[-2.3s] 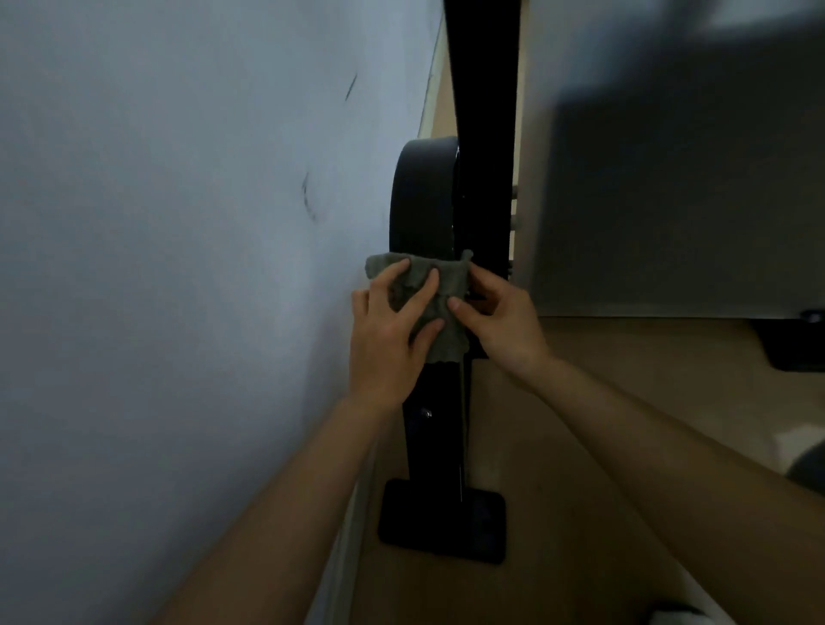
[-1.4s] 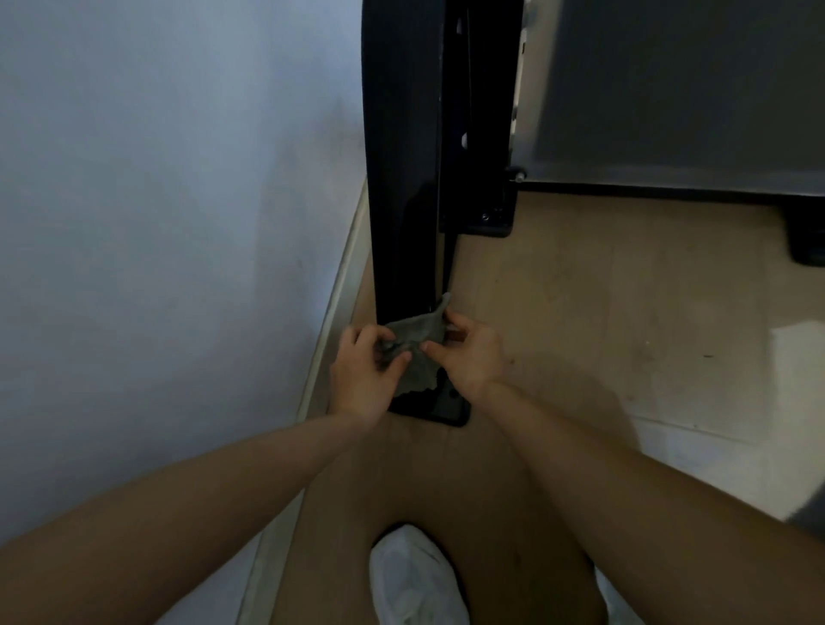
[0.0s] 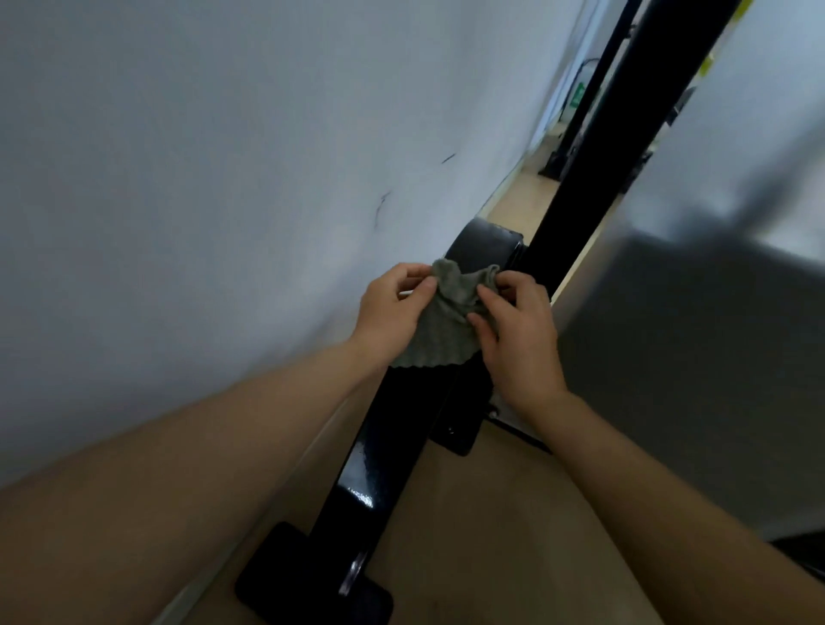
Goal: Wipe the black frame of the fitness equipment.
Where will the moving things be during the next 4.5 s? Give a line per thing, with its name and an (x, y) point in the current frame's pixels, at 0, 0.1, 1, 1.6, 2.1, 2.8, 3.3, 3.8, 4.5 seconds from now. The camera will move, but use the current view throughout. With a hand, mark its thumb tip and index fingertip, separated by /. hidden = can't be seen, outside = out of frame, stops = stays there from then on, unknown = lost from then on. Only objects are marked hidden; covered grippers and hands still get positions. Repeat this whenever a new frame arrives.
gray-green cleaning cloth: (445, 316) (451, 302) (360, 478) (371, 477) (432, 387) (488, 417) (427, 415) (423, 416) (428, 408)
left hand: (430, 281)/(434, 275) (436, 275)/(442, 261) (359, 474)/(351, 472) (362, 468)/(346, 454) (422, 366)/(423, 349) (439, 413)/(445, 349) (435, 424)/(438, 352) (441, 426)/(441, 357) (441, 425)/(444, 358)
right hand: (479, 316)/(486, 292) (484, 299)/(485, 285) (393, 467)/(377, 446) (412, 469)/(406, 465) (462, 380)/(471, 361) (492, 404)/(492, 398) (421, 463)/(413, 424) (417, 463)/(411, 435) (426, 448)/(420, 419)

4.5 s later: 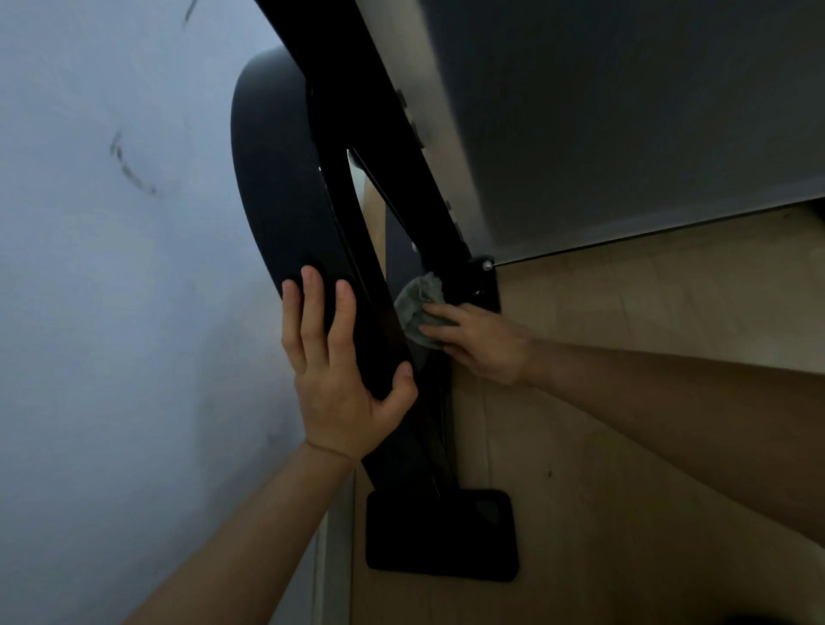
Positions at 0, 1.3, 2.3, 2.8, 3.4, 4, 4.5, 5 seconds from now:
gray-green cleaning cloth: (420, 309) (427, 264) (325, 154) (391, 292) (408, 332) (414, 369) (460, 487) (472, 335)
left hand: (404, 346)/(343, 279) (404, 354)/(346, 281) (408, 361)/(349, 282) (384, 377)/(341, 292) (386, 397)/(343, 300) (384, 394)/(342, 301) (386, 388)/(342, 304) (411, 377)/(350, 306)
right hand: (444, 348)/(421, 325) (437, 242)/(432, 243) (336, 172)/(333, 164) (382, 295)/(380, 280) (395, 350)/(403, 302) (400, 385)/(410, 362) (450, 504)/(456, 485) (465, 341)/(462, 325)

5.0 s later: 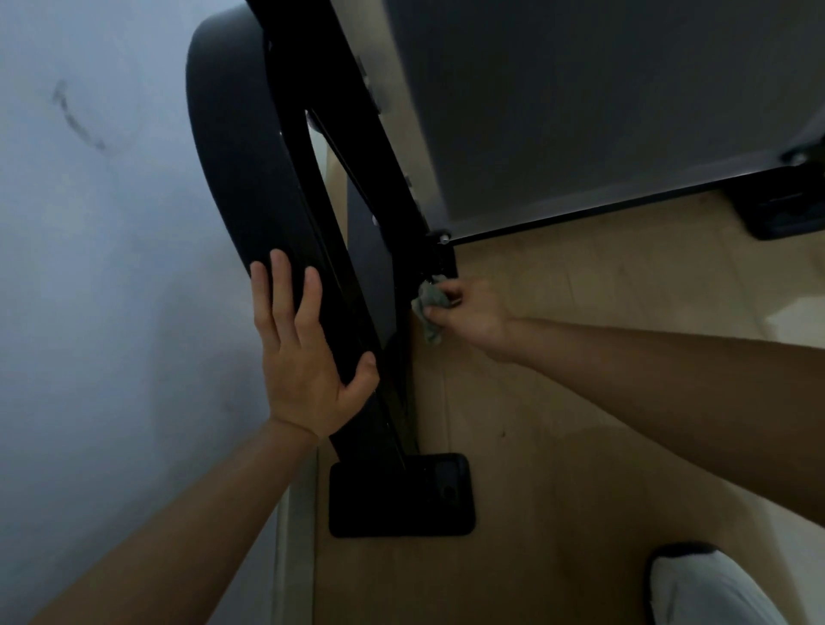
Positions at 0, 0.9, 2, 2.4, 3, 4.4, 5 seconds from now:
gray-green cleaning cloth: (432, 307) (393, 280) (365, 274) (384, 316) (385, 326) (265, 27) (176, 100)
left hand: (371, 336)/(310, 266) (372, 335)/(313, 266) (372, 336)/(313, 268) (373, 337)/(315, 269) (368, 341)/(314, 269) (239, 58)/(237, 2) (164, 62)/outside
right hand: (425, 313)/(422, 298) (409, 304)/(391, 282) (391, 315)/(369, 299) (410, 339)/(390, 335) (394, 312)/(353, 309) outside (187, 41)/outside

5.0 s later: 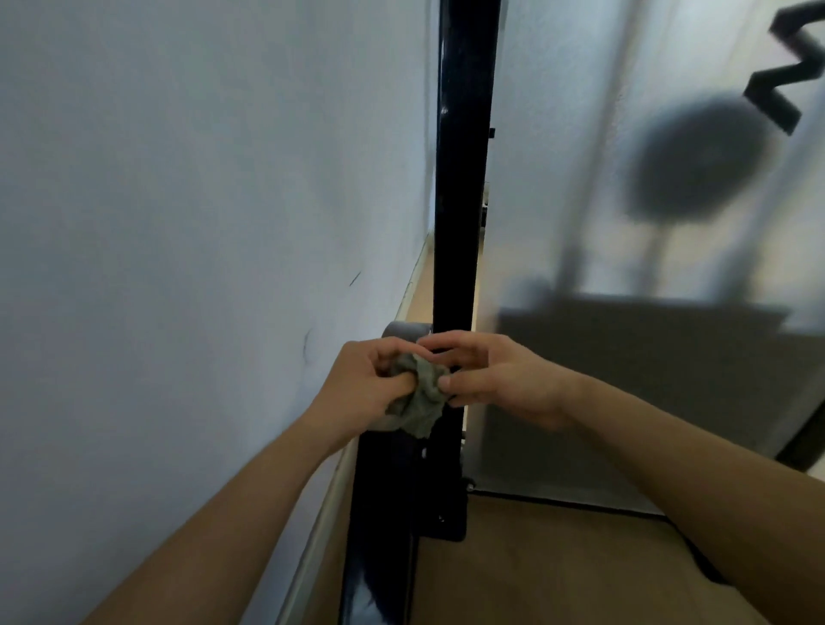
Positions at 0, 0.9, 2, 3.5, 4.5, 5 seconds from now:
gray-green cleaning cloth: (416, 394) (452, 339) (444, 56) hidden hidden hidden
left hand: (415, 377)/(429, 361) (414, 308)/(420, 307) (419, 38)/(434, 18) unknown
right hand: (441, 384)/(419, 353) (479, 312)/(481, 298) (469, 79)/outside unknown

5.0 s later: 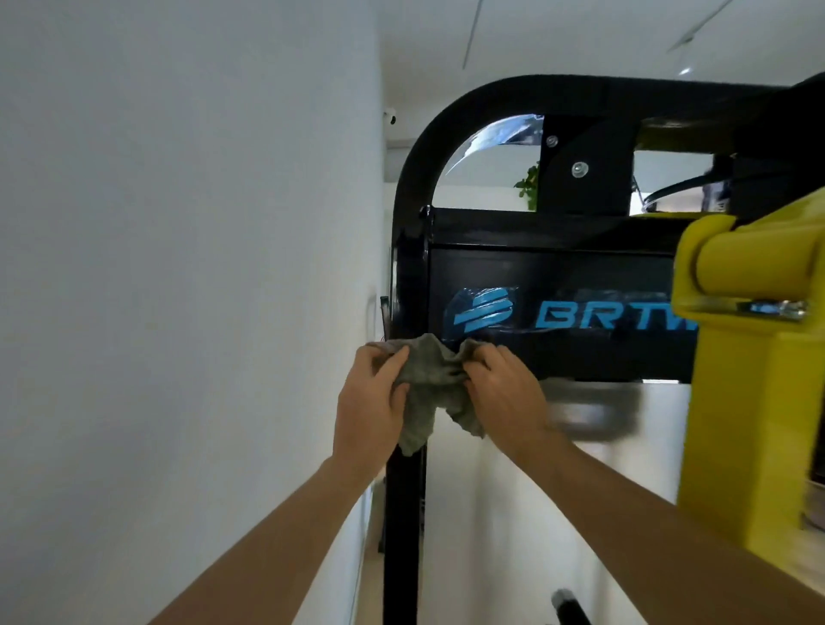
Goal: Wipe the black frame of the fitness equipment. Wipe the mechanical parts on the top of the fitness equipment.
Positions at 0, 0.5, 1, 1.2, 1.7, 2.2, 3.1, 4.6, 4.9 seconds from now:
gray-green cleaning cloth: (433, 384) (523, 389) (422, 343) (404, 299) (481, 231) (500, 245) (770, 560) outside outside
left hand: (406, 379)/(399, 348) (502, 386)/(507, 361) (412, 327)/(408, 305) (393, 285)/(396, 264) (456, 233)/(450, 207) (465, 238)/(462, 230) (709, 541)/(705, 508) outside outside
right hand: (462, 409)/(468, 378) (570, 385)/(574, 368) (437, 371)/(441, 358) (420, 318)/(419, 308) (525, 225)/(518, 217) (550, 238)/(538, 228) (823, 590)/outside outside outside

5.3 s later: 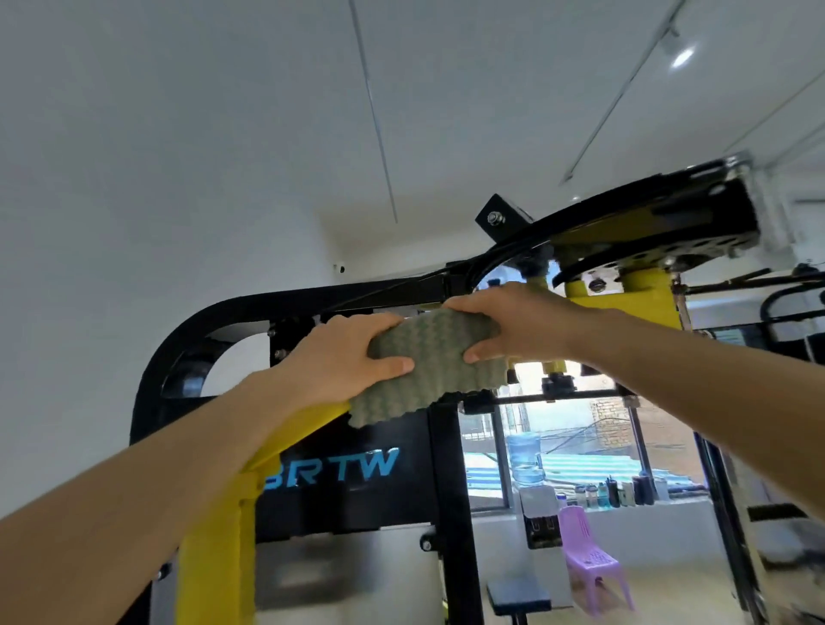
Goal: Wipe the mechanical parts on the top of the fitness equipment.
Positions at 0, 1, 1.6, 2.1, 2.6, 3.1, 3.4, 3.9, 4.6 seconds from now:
gray-green cleaning cloth: (432, 361) (559, 344) (524, 281) (706, 222) (592, 264) (582, 268) (688, 241) (764, 187) (779, 213)
left hand: (416, 358)/(414, 319) (544, 303)/(548, 305) (566, 193)/(569, 221) (651, 175)/(581, 225) (673, 176)/(593, 223) (627, 188)/(579, 225) (655, 183)/(579, 224) (614, 191)/(599, 206) (627, 184)/(606, 211)
right hand: (463, 354)/(439, 303) (569, 336)/(563, 315) (524, 274)/(525, 284) (713, 227)/(679, 240) (617, 259)/(594, 262) (610, 250)/(589, 253) (725, 209)/(699, 210) (766, 200)/(754, 175) (749, 204)/(760, 215)

